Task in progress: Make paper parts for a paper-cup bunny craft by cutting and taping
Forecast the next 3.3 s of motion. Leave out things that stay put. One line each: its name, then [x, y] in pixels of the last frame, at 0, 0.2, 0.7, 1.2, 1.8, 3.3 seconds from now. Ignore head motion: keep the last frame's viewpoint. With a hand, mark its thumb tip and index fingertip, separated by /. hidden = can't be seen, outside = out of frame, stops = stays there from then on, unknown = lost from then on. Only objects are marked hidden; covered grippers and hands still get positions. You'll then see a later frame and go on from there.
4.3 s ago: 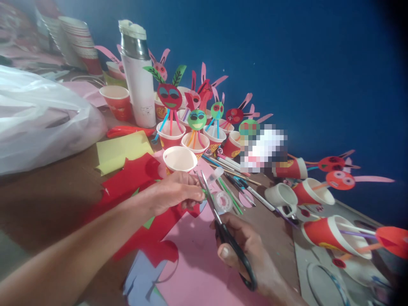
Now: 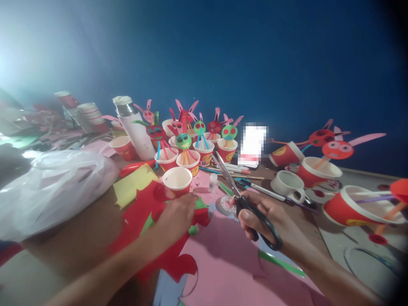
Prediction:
black-handled scissors: [240, 201] [239, 202] [237, 202] [255, 191] [248, 199] [229, 212]
small green paper scrap: [200, 204] [201, 205] [201, 205] [206, 207] [227, 212] [202, 197]
left hand: [196, 206]/[201, 202] [201, 211]/[204, 205] [196, 210]/[203, 206] [207, 211]/[210, 210] [226, 217]/[228, 205] [207, 196]/[205, 204]
right hand: [235, 209]/[237, 212] [235, 210]/[235, 210] [233, 209]/[235, 213] [242, 210]/[240, 186] [237, 215]/[237, 197] [222, 232]/[224, 218]

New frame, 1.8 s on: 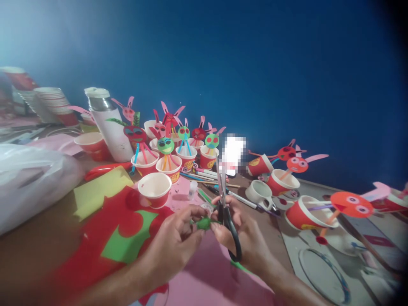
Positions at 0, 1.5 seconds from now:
black-handled scissors: [224, 210] [206, 224]
small green paper scrap: [204, 224] [180, 208]
left hand: [202, 228]/[205, 215] [185, 207]/[183, 215]
right hand: [213, 226]/[215, 207] [197, 246]/[201, 230]

